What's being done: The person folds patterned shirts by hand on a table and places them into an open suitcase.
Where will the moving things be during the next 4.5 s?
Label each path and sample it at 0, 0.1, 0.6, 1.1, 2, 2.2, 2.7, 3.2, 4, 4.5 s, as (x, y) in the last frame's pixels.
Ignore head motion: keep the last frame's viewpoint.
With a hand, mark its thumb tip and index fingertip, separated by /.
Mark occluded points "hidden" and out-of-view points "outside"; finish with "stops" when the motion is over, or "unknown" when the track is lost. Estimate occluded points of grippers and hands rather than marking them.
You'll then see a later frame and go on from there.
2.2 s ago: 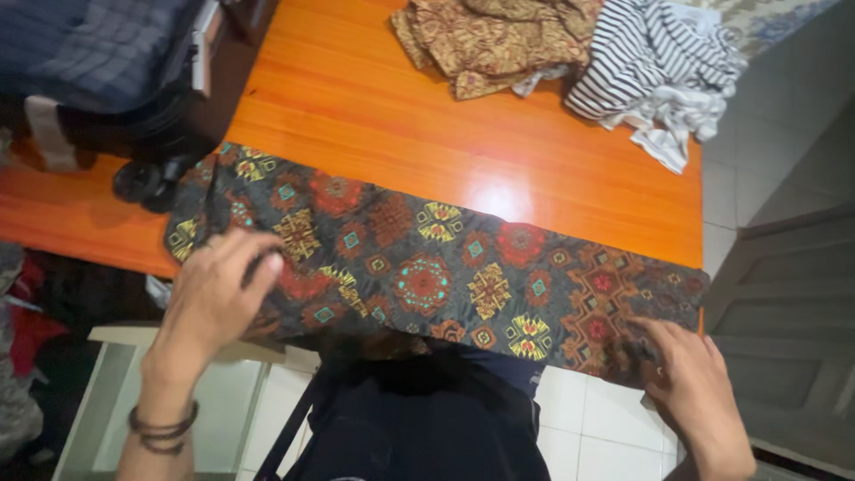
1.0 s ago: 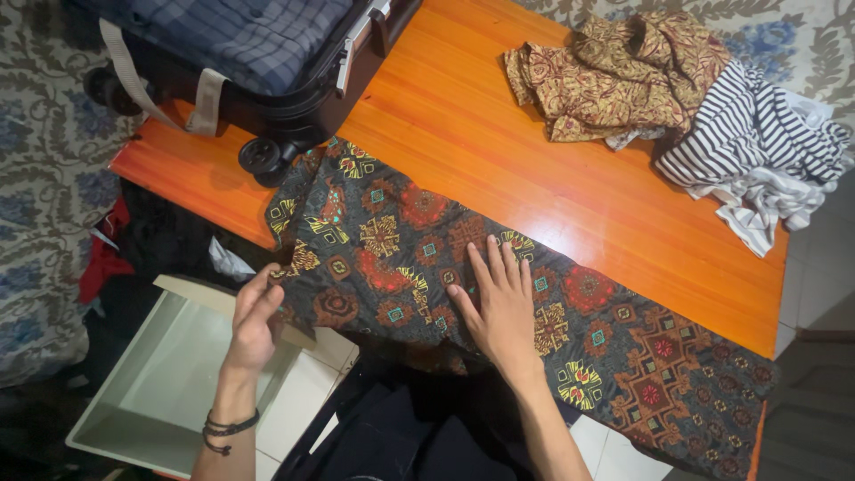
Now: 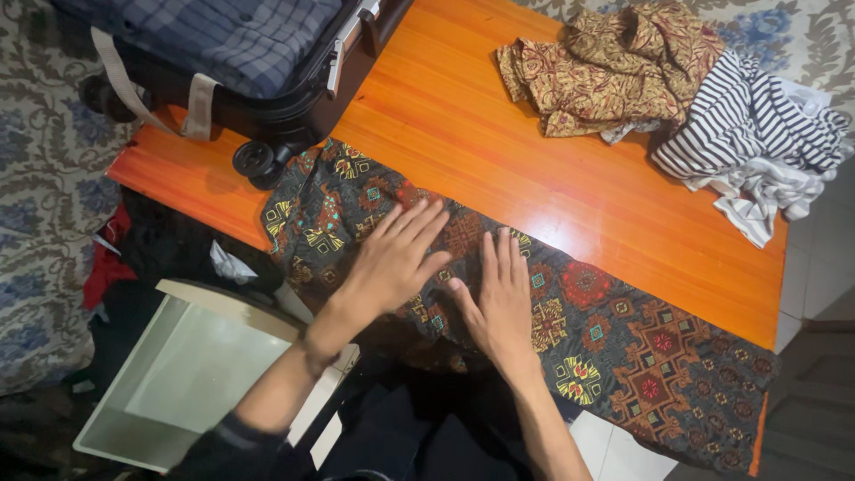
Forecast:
dark patterned batik shirt: (492, 301) (489, 303) (491, 302) (486, 293) (488, 289) (496, 294) (495, 290) (504, 274) (513, 264) (518, 261)
left hand: (441, 251)/(441, 216) (450, 242)/(439, 194) (399, 188)/(372, 145) (396, 189)/(367, 142) (499, 271)/(502, 223) (481, 260)/(476, 207) (478, 243)/(470, 193) (493, 202)/(484, 156) (514, 200)/(520, 156) (512, 265)/(527, 253)
right hand: (452, 281)/(490, 233) (450, 281)/(488, 235) (452, 282)/(480, 239) (513, 288)/(559, 257) (567, 293)/(612, 265) (630, 317)/(677, 301) (648, 310)/(700, 300) (660, 269)/(710, 259) (640, 309)/(663, 277) (692, 333)/(698, 329)

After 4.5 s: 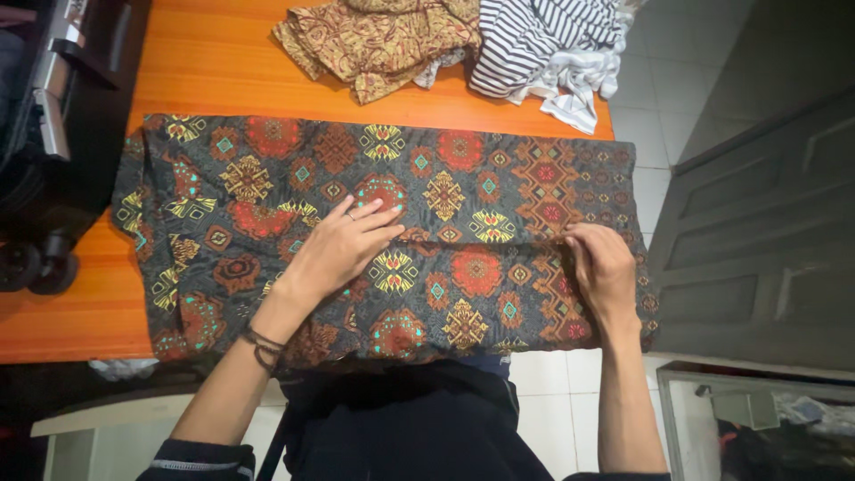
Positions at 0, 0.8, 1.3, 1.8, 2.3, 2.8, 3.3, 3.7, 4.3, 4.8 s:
dark patterned batik shirt: (391, 240) (397, 235) (400, 237) (409, 233) (391, 227) (396, 231) (402, 232) (405, 234) (406, 230) (407, 224)
left hand: (387, 247)/(397, 229) (404, 170)/(392, 127) (363, 159)/(342, 113) (234, 129)/(210, 98) (202, 352)/(223, 311) (235, 332)/(232, 326) (225, 345)/(246, 311) (205, 187)/(209, 178) (234, 140)/(205, 109) (293, 161)/(273, 119)
right hand: (569, 239)/(572, 233) (510, 149)/(538, 120) (566, 149)/(606, 130) (575, 144)/(615, 125) (371, 312)/(348, 285) (359, 345)/(332, 318) (343, 299)/(344, 287) (364, 185)/(365, 176) (347, 145)/(352, 107) (307, 195)/(322, 142)

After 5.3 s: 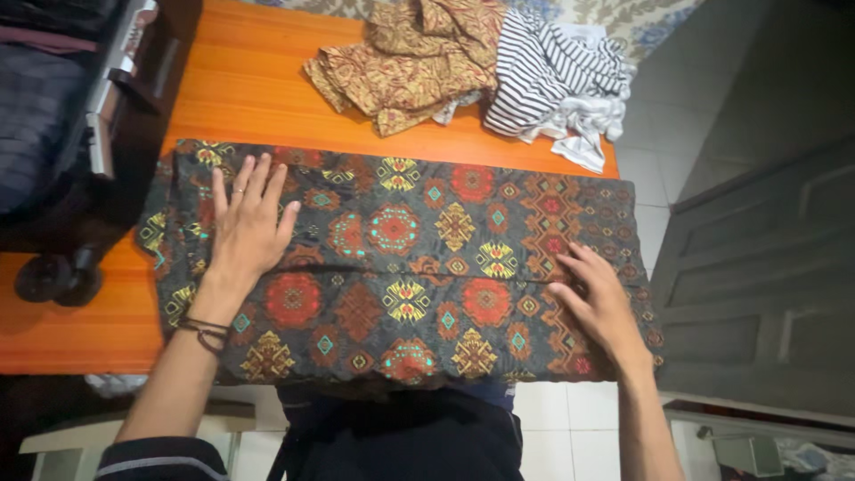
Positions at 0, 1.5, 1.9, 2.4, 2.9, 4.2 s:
dark patterned batik shirt: (405, 267) (413, 269) (403, 270) (402, 275) (414, 243) (400, 255)
left hand: (297, 203)/(278, 163) (324, 162)/(297, 127) (310, 164)/(281, 124) (347, 215)/(322, 181) (362, 186)/(338, 142) (261, 270)/(235, 230)
right hand: (554, 289)/(565, 254) (425, 199)/(447, 162) (563, 203)/(600, 187) (510, 239)/(544, 206) (518, 203)/(552, 173) (526, 292)/(565, 258)

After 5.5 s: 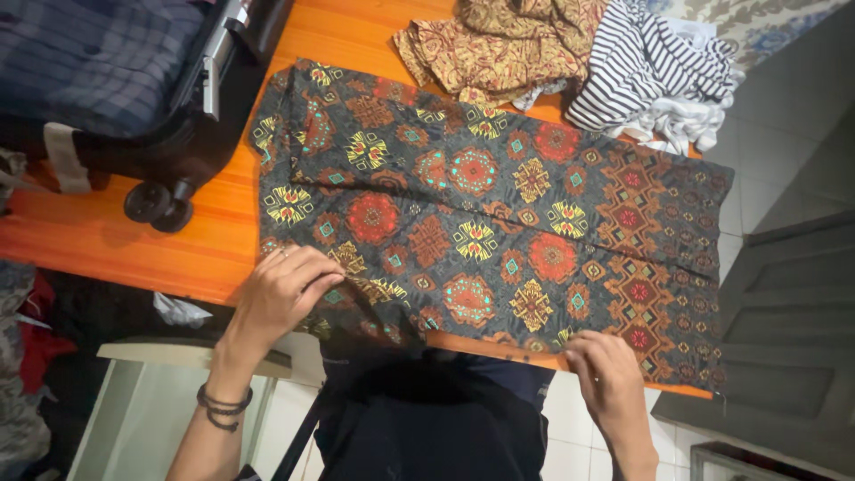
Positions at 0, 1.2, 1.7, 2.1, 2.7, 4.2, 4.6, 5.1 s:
dark patterned batik shirt: (481, 224) (477, 169) (481, 178) (476, 232) (476, 234) (473, 225) (475, 225) (466, 230)
left hand: (338, 277)/(333, 272) (385, 81)/(375, 79) (416, 146)/(416, 110) (406, 200)/(403, 161) (426, 169)/(410, 171) (336, 203)/(326, 158) (412, 248)/(401, 194) (400, 259)/(391, 205)
right hand: (567, 358)/(569, 349) (683, 171)/(676, 167) (556, 196)/(582, 164) (553, 250)/(580, 215) (528, 249)/(554, 213) (531, 243)/(555, 208) (532, 245)/(556, 209) (509, 251)/(528, 214)

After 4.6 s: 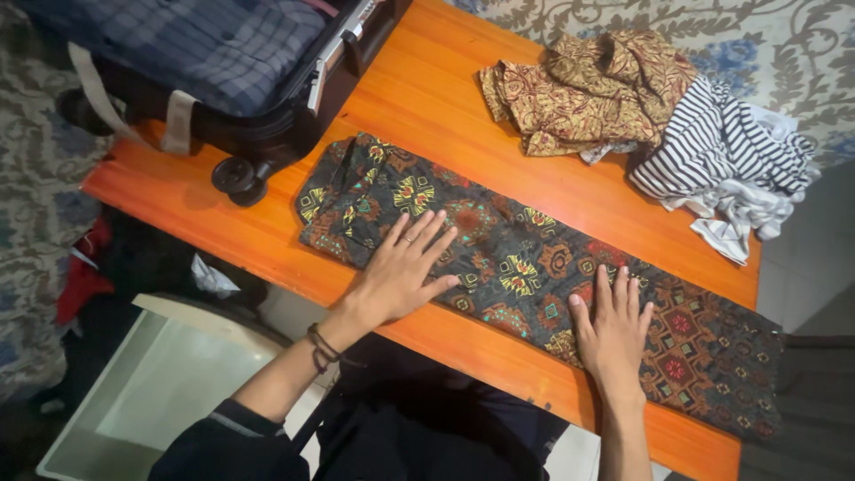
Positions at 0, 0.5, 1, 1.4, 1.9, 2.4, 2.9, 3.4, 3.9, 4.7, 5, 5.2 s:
dark patterned batik shirt: (521, 270) (512, 274) (522, 281) (521, 275) (518, 273) (518, 273) (507, 269) (497, 272) (487, 270) (472, 263) stops
left hand: (457, 281)/(455, 228) (442, 290)/(443, 237) (390, 290)/(378, 247) (395, 290)/(378, 242) (396, 291)/(375, 244) (397, 289)/(379, 243) (636, 386)/(655, 368) (684, 370)/(694, 351) (659, 283)/(658, 315) (638, 345)/(645, 299) stops
right hand: (574, 299)/(605, 268) (552, 303)/(577, 269) (389, 330)/(408, 280) (473, 337)/(512, 297) (656, 373)/(696, 358) (725, 385)/(777, 396) (751, 367)/(746, 371) (763, 363)/(763, 361) (664, 344)/(680, 330) (664, 326)/(683, 302) (679, 334)/(694, 334) (683, 331)/(691, 331)

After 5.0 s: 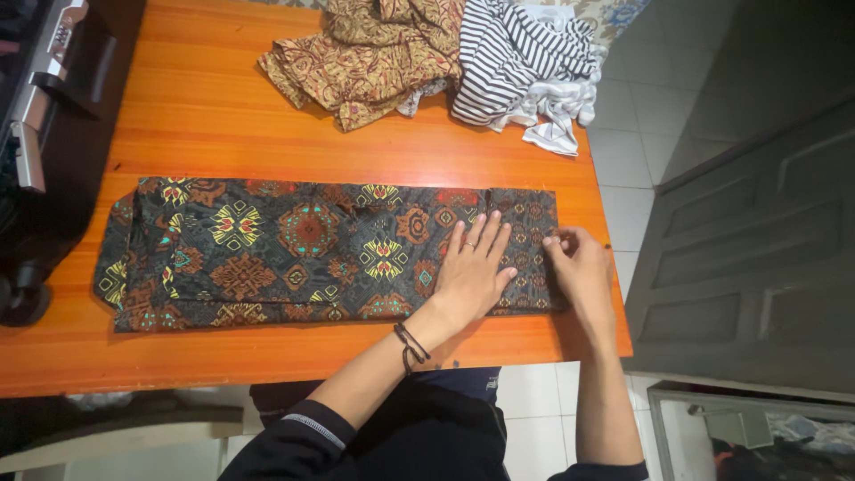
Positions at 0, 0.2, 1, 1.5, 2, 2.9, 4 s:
dark patterned batik shirt: (334, 254) (340, 254) (321, 262) (279, 248) (288, 243) (347, 238) (343, 236)
left hand: (514, 272)/(505, 224) (516, 271)/(505, 224) (439, 218)/(469, 213) (265, 220)/(274, 188) (198, 239)/(161, 196) (278, 253)/(260, 201) (260, 332)/(281, 297)
right hand: (548, 241)/(561, 234) (551, 236)/(558, 233) (446, 215)/(461, 195) (341, 201)/(338, 169) (304, 265)/(316, 214) (402, 224)/(410, 179) (464, 296)/(443, 271)

